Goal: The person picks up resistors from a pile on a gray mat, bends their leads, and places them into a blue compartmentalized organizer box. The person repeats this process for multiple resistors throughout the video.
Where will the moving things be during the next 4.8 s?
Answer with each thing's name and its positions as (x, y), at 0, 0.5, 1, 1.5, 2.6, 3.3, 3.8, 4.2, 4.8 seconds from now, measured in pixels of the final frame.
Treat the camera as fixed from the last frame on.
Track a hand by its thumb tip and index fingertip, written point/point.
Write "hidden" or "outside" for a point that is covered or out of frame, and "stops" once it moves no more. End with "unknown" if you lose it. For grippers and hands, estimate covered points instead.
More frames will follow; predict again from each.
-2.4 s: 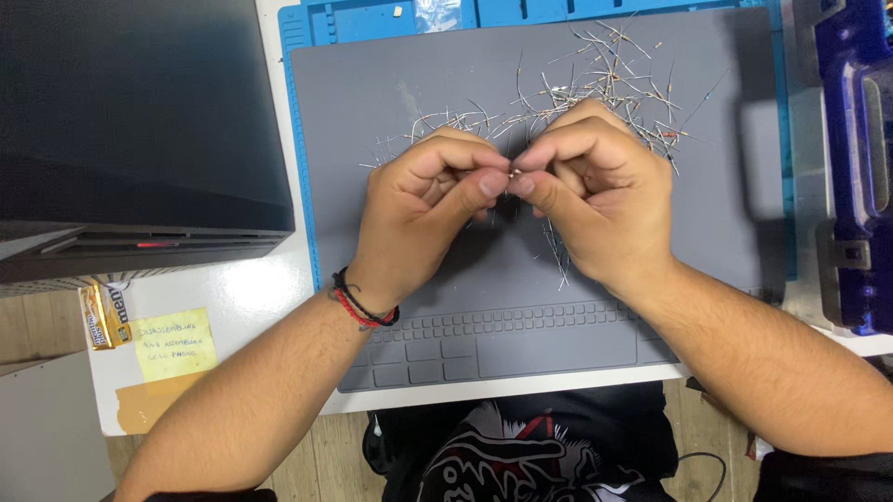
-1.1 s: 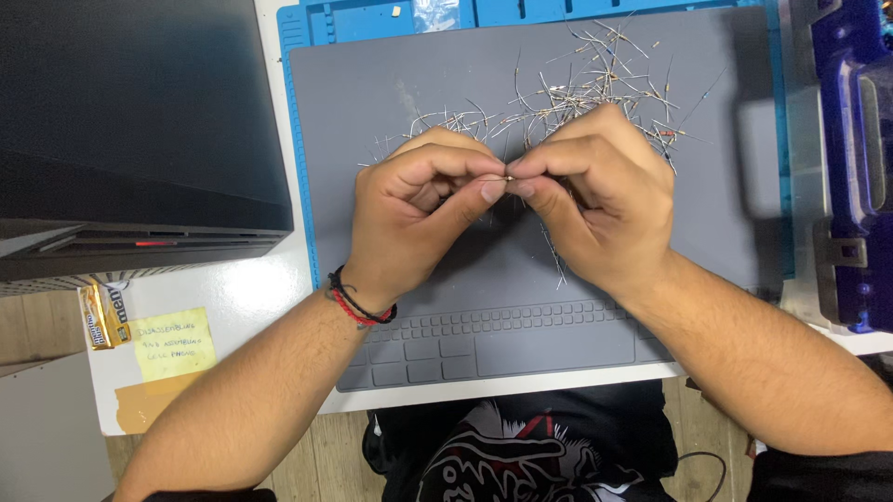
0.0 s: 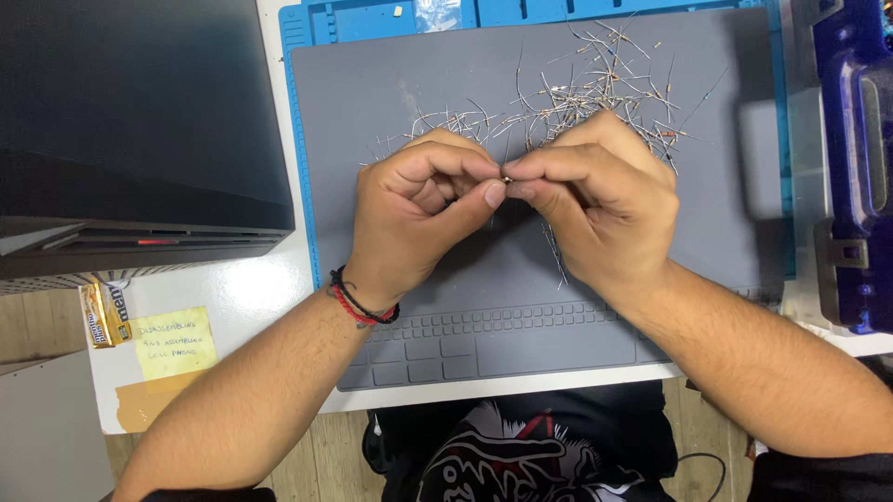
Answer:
small resistor with wire leads: (505, 180) (507, 180) (507, 179) (509, 179) (504, 155) (516, 155) (518, 169) (518, 173) (515, 149)
left hand: (497, 190)/(493, 179) (500, 197)/(493, 182) (494, 191)/(490, 177) (503, 191)/(499, 182) (486, 163)/(485, 167) (496, 171)/(493, 168) (507, 185)/(502, 187) (502, 185)/(500, 190) (485, 161)/(491, 148)
right hand: (514, 174)/(517, 168) (520, 172)/(516, 169) (514, 179)/(514, 167) (522, 173)/(520, 170) (566, 126)/(570, 127) (524, 158)/(520, 140) (522, 157)/(518, 165) (549, 135)/(545, 142) (539, 138)/(543, 132)

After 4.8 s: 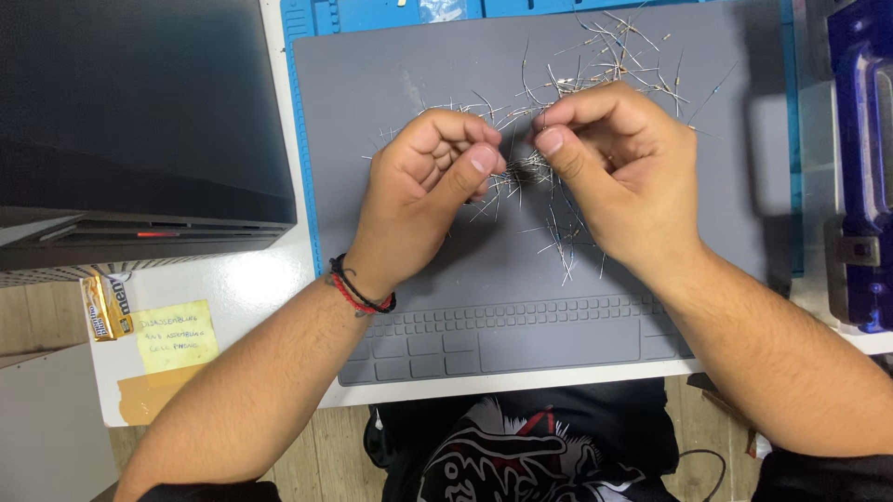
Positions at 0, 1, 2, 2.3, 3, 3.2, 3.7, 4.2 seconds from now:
small resistor with wire leads: (519, 142) (518, 162) (520, 168) (514, 167) (520, 163) (520, 163) (544, 147) outside
left hand: (488, 154)/(494, 141) (506, 180)/(504, 165) (505, 174)/(505, 170) (503, 173)/(501, 170) (510, 176)/(496, 171) (504, 169)/(496, 174) (498, 161)/(484, 164) (478, 147)/(467, 153)
right hand: (544, 132)/(547, 125) (516, 166)/(525, 155) (521, 166)/(528, 161) (528, 160)/(538, 157) (531, 157)/(540, 157) (530, 158)/(537, 160) (572, 143)/(583, 144) outside

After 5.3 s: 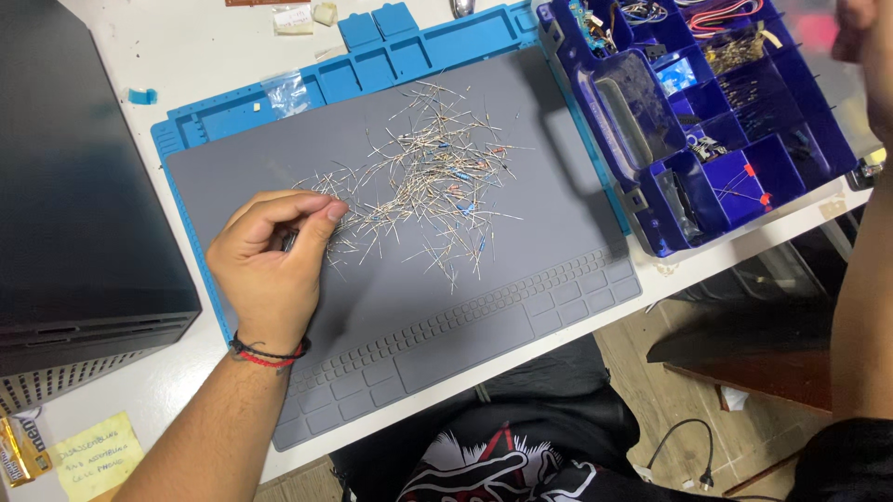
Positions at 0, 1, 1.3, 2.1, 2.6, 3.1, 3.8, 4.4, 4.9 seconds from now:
left hand: (338, 201)/(324, 204) (383, 236)/(382, 217) (385, 236)/(378, 224) (377, 232)/(380, 229) (376, 233)/(375, 239) (372, 231)/(375, 238) (385, 247)/(372, 251) (375, 240)/(369, 245) (366, 227)/(363, 233)
right hand: outside/(868, 12) (468, 216)/(431, 150) (361, 216)/(329, 172) (391, 192)/(368, 165) (375, 210)/(376, 214) (371, 212)/(375, 220) (376, 214)/(386, 229) (413, 158)/(414, 157) (372, 223)/(367, 215)

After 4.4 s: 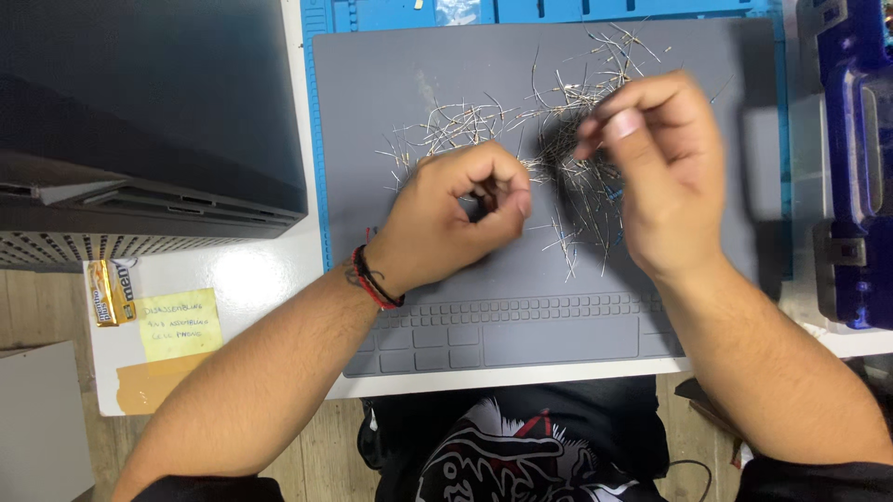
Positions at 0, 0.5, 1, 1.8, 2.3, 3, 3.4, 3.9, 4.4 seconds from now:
small resistor with wire leads: (532, 187) (525, 175) (519, 169) (530, 180) (530, 176) (528, 181) (531, 176) (531, 179) hidden
left hand: (523, 201)/(519, 204) (519, 183)/(515, 188) (508, 162)/(509, 171) (522, 171)/(528, 176) (524, 175)/(528, 180) (494, 146)/(497, 147) (519, 172)/(524, 174) (523, 175)/(524, 181) (454, 146)/(465, 123)
right hand: (611, 118)/(608, 117) (532, 180)/(531, 170) (530, 191)/(539, 174) (538, 183)/(546, 187) (531, 191)/(541, 191) (535, 185)/(547, 178) (518, 187)/(544, 186) (528, 178)/(548, 190) (568, 183)/(571, 195)

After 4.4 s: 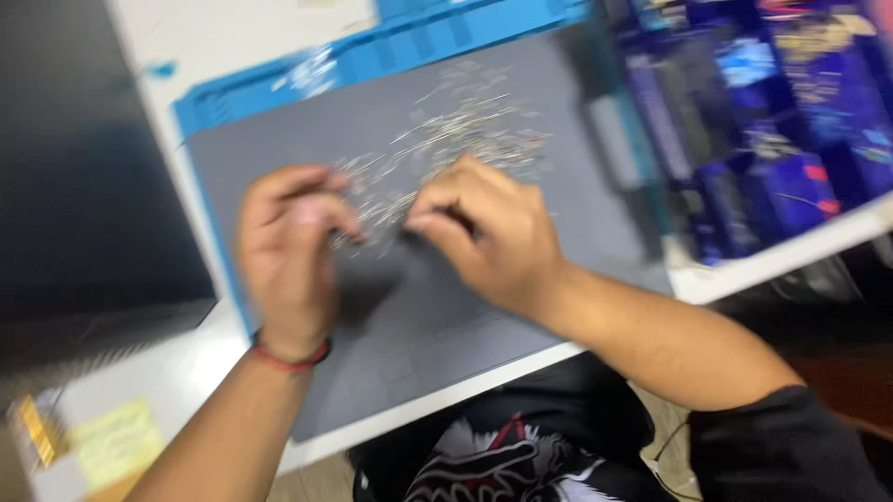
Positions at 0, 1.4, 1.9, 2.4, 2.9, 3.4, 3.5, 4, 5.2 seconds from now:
small resistor with wire leads: hidden hidden (393, 203) (390, 192) (398, 178) (394, 188) (394, 191) (390, 201) (389, 204)
left hand: (313, 207)/(322, 182) (288, 185)/(324, 185) (316, 182)/(345, 190) (387, 203)/(380, 185) (371, 198)/(377, 204) (412, 223)/(382, 169) (409, 218)/(393, 192) (376, 202)/(375, 208) (372, 205)/(375, 205)
right hand: (419, 211)/(425, 221) (436, 238)/(412, 169) (403, 196)/(412, 192) (399, 179)/(407, 189) (423, 159)/(426, 129) (413, 175)/(410, 155) (405, 184)/(401, 166) (401, 194)/(393, 173) (389, 205)/(396, 197)

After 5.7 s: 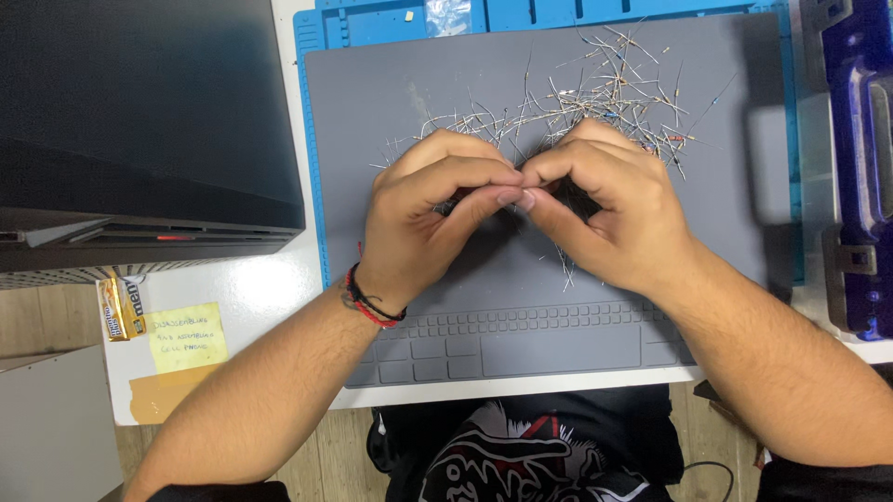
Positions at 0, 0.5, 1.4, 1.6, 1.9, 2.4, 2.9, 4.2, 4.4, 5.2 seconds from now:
small resistor with wire leads: (523, 187) (525, 192) (499, 173) (489, 165) (524, 189) (513, 189) (520, 185) (784, 205) hidden hidden
left hand: (513, 187)/(519, 182) (505, 187)/(517, 197) (458, 169)/(465, 178) (453, 168)/(457, 176) (492, 189)/(495, 195) (489, 191)/(496, 192) (497, 187)/(499, 186) (464, 170)/(454, 169) (465, 170)/(455, 172) (403, 170)/(458, 200)
right hand: (519, 187)/(528, 187) (531, 190)/(537, 198) (555, 151)/(562, 158) (580, 142)/(595, 135) (522, 197)/(524, 174) (519, 177)/(527, 181) (520, 177)/(530, 174) (823, 314)/(766, 210) outside (855, 226)/(870, 147)

